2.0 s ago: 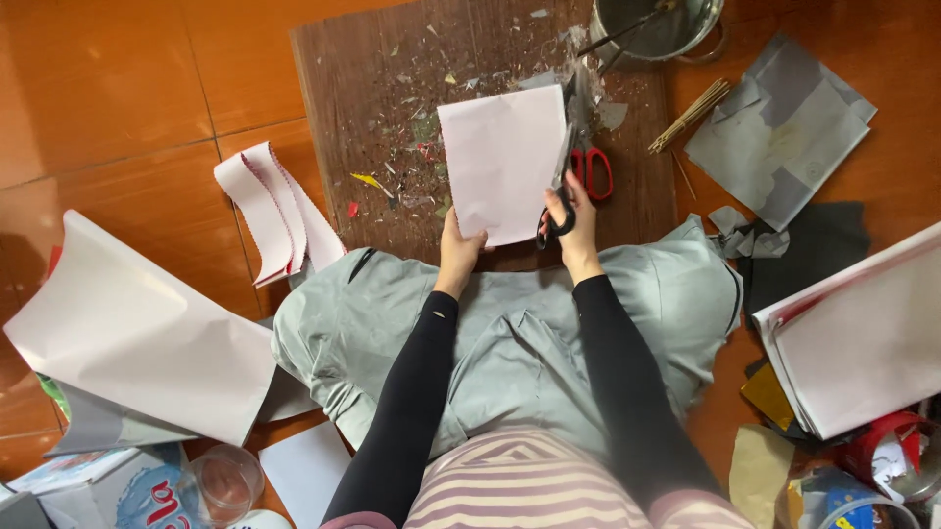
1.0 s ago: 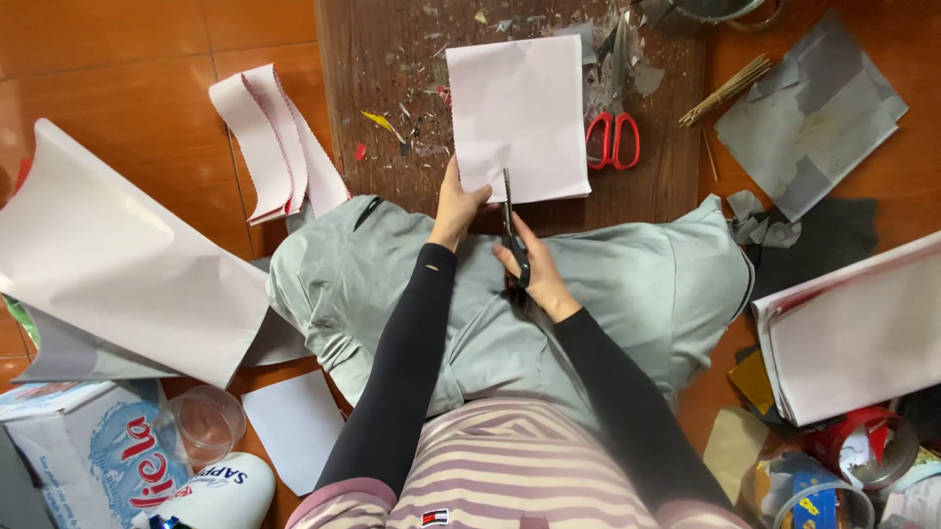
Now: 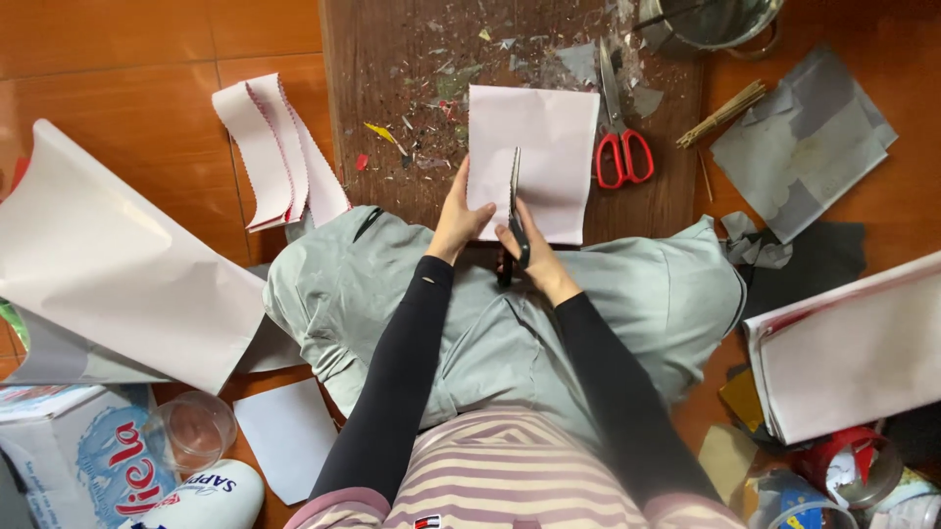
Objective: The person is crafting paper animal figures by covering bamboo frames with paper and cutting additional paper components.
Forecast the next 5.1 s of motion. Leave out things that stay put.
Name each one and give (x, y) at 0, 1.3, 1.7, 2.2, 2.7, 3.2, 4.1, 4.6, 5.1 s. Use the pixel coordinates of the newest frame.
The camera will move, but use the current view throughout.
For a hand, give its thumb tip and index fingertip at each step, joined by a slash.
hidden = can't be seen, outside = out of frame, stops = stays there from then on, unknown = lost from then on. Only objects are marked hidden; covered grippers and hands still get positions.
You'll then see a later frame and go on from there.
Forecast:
black-handled pinking shears: (513, 220) (519, 170) (520, 151) (564, 200) (566, 198) (563, 201) (520, 236) (522, 222) (519, 216)
folded pale pink paper sheet: (532, 163) (551, 170) (556, 170) (554, 161) (554, 161) (556, 155) (499, 123) (519, 133) (518, 163)
pale pink zigzag-edged paper strip: hidden (495, 169) (494, 163) (281, 117) hidden hidden hidden hidden hidden
left hand: (492, 208)/(469, 153) (496, 214)/(479, 162) (489, 206)/(469, 154) (298, 155)/(253, 113) (501, 186)/(489, 186) (539, 219)/(523, 201) (495, 188)/(484, 160) (508, 200)/(499, 168) (501, 211)/(476, 157)
right hand: (496, 229)/(509, 198) (502, 173)/(521, 144) (500, 160)/(523, 127) (543, 204)/(564, 172) (543, 208)/(570, 175) (543, 216)/(573, 178) (501, 260)/(512, 214) (503, 235)/(518, 198) (506, 230)/(516, 201)

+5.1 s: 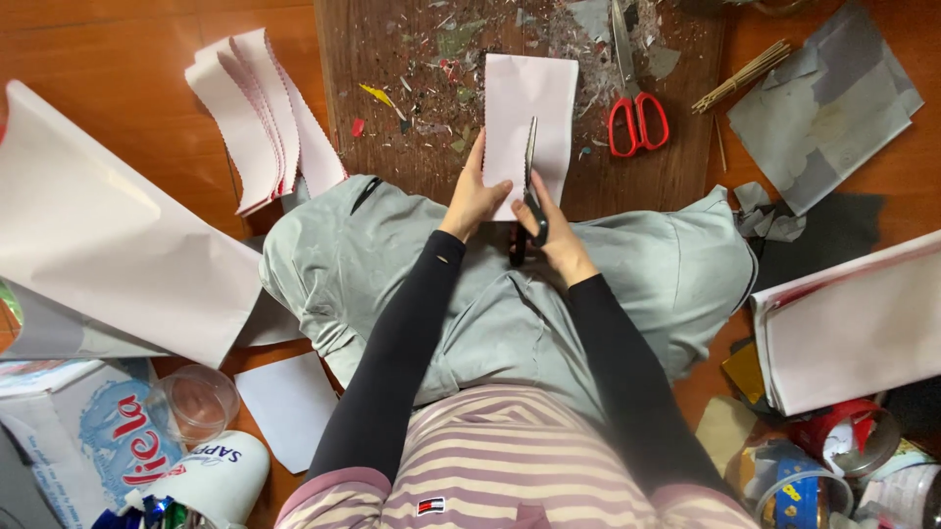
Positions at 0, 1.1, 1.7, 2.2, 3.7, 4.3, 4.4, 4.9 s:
black-handled pinking shears: (528, 191) (549, 149) (554, 140) (627, 145) (607, 127) stops
folded pale pink paper sheet: (529, 135) (569, 136) (567, 143) (567, 143) (539, 132) (478, 83) (487, 103) (507, 152)
bunch of pale pink paper strips: (262, 121) (262, 121) (262, 121) (262, 121) (258, 76) (430, 40) (517, 85) (594, 178)
pale pink zigzag-edged paper strip: hidden (525, 144) (525, 139) (251, 90) hidden hidden hidden hidden
left hand: (509, 185)/(484, 128) (525, 197)/(508, 137) (520, 190)/(504, 128) (283, 136)/(234, 81) (315, 123)/(295, 121) (389, 98)/(376, 47) (448, 140)/(444, 86) (511, 195)/(515, 144)
right hand: (513, 206)/(525, 175) (529, 156)/(550, 121) (535, 146)/(563, 110) (601, 189)/(631, 127) (523, 138)/(538, 131) (498, 130)/(507, 95) (498, 134)/(515, 98) (527, 183)/(534, 142)

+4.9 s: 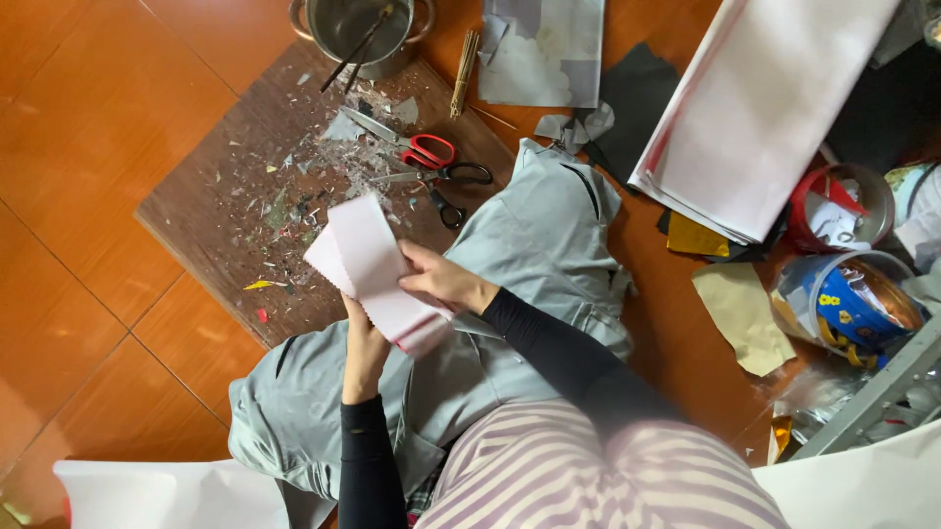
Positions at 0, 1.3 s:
bunch of pale pink paper strips: (360, 276) (685, 162)
left hand: (395, 304)/(366, 270) (199, 507)/(198, 504)
right hand: (399, 285)/(379, 256) (685, 180)/(696, 153)

